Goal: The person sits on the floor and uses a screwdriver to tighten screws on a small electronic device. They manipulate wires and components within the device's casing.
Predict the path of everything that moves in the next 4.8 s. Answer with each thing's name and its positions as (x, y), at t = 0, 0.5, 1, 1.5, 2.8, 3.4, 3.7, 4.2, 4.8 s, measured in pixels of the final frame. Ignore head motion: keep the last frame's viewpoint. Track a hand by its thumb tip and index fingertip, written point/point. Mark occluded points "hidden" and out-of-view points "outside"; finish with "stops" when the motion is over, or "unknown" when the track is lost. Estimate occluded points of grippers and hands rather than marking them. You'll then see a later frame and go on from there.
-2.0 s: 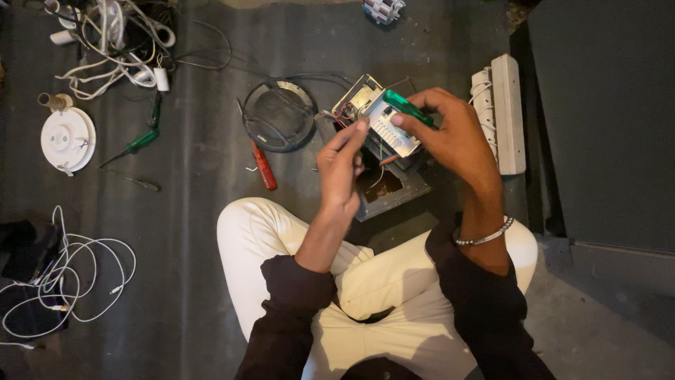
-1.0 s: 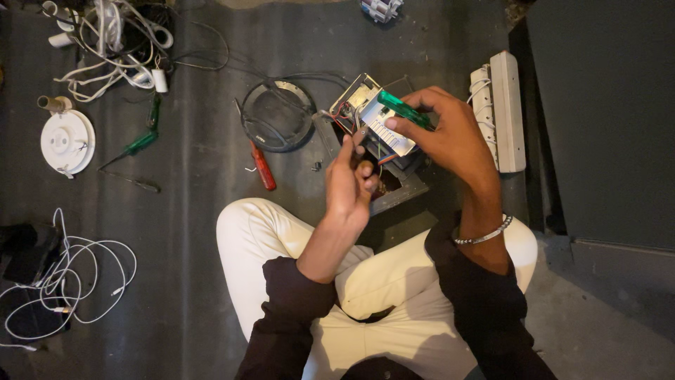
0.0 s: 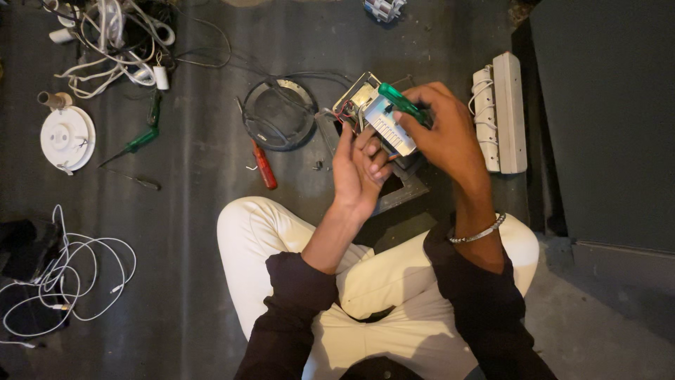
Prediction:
green-handled screwdriver: (405, 104) (405, 105) (400, 108) (401, 108) (395, 120) (394, 120) (394, 119) (393, 119) (416, 87)
left hand: (345, 124)/(382, 125) (341, 124)/(383, 121) (342, 124)/(382, 124) (345, 125)/(376, 129) (368, 128)/(374, 135) (366, 124)/(370, 134) (366, 125)/(371, 132) (370, 126)/(374, 131) (374, 126)/(375, 132)
right hand: (400, 117)/(406, 104) (399, 117)/(404, 106) (402, 124)/(399, 108) (401, 124)/(398, 107) (389, 130)/(390, 112) (388, 131)/(390, 112) (387, 131)/(389, 111) (387, 131)/(389, 111) (414, 93)/(422, 84)

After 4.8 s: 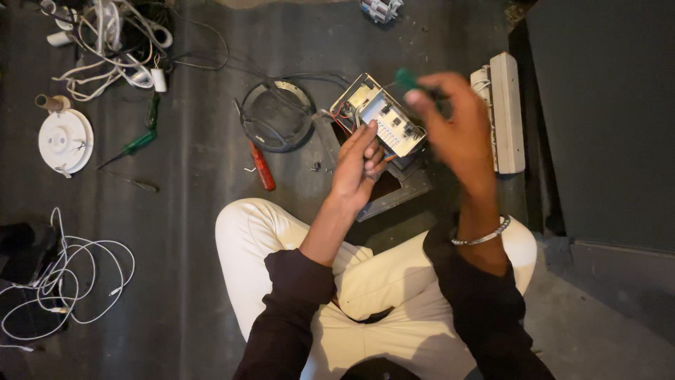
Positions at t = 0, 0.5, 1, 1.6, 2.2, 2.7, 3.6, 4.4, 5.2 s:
green-handled screwdriver: (413, 88) (428, 82) (416, 87) (393, 97) (396, 108) (396, 106) (390, 104) (392, 105) hidden
right hand: (411, 94)/(420, 85) (419, 87)/(425, 72) (412, 96)/(410, 71) (395, 106)/(397, 76) (379, 110)/(399, 86) (377, 106)/(401, 84) (394, 112)/(389, 87) (393, 113)/(404, 93) (396, 109)/(400, 85)

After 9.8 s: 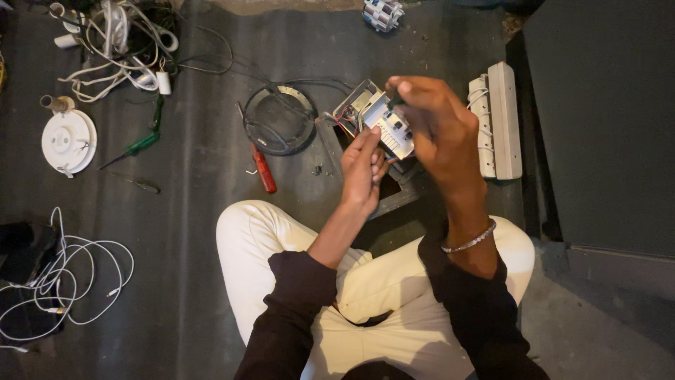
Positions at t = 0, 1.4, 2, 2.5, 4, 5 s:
right hand: (408, 107)/(403, 85) (398, 107)/(395, 84) (398, 108)/(397, 86) (399, 106)/(400, 83) (398, 111)/(401, 85) (387, 111)/(385, 86)

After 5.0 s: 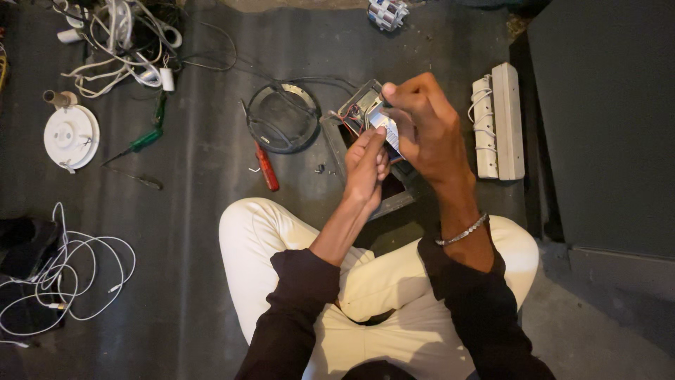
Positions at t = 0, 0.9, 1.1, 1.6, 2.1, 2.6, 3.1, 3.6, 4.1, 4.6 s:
green-handled screwdriver: hidden (399, 96) (421, 89) (417, 89) (409, 98) (410, 98) (397, 108) hidden hidden hidden
right hand: (390, 110)/(390, 85) (400, 108)/(406, 78) (414, 100)/(438, 71) (416, 101)/(428, 65) (404, 112)/(419, 81) (407, 107)/(417, 79) (390, 122)/(397, 95) (394, 116)/(398, 98) (410, 114)/(404, 93) (404, 117)/(397, 95)

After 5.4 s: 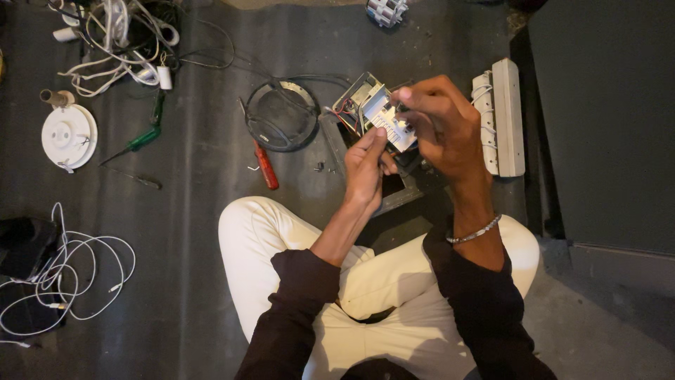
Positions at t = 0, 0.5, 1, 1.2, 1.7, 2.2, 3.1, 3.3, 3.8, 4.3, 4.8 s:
circuit board assembly with metal heatsink: (381, 114) (389, 115) (386, 113) (386, 113) (386, 114) (386, 115) (436, 130) (430, 124) stops
dark box-shaped device casing: (392, 179) (392, 179) (392, 179) (392, 179) (392, 179) (392, 179) (399, 164) (397, 163) (395, 157) (399, 150) (396, 142)
left hand: (382, 132)/(396, 129) (386, 131)/(397, 133) (382, 134)/(384, 128) (388, 134)/(383, 125) (378, 126)/(373, 128) (327, 117)/(319, 115) (374, 135)/(359, 98) (369, 135)/(360, 105) (338, 115)/(349, 105) (345, 118)/(349, 112) (336, 99)/(334, 95)
right hand: (406, 108)/(405, 89) (415, 99)/(426, 91) (442, 72)/(440, 66) (428, 87)/(429, 81) (421, 97)/(425, 102) (427, 83)/(400, 91) (449, 85)/(435, 92) (404, 111)/(432, 76) (345, 126)/(346, 102) (348, 127)/(348, 104) (339, 117)/(343, 94)

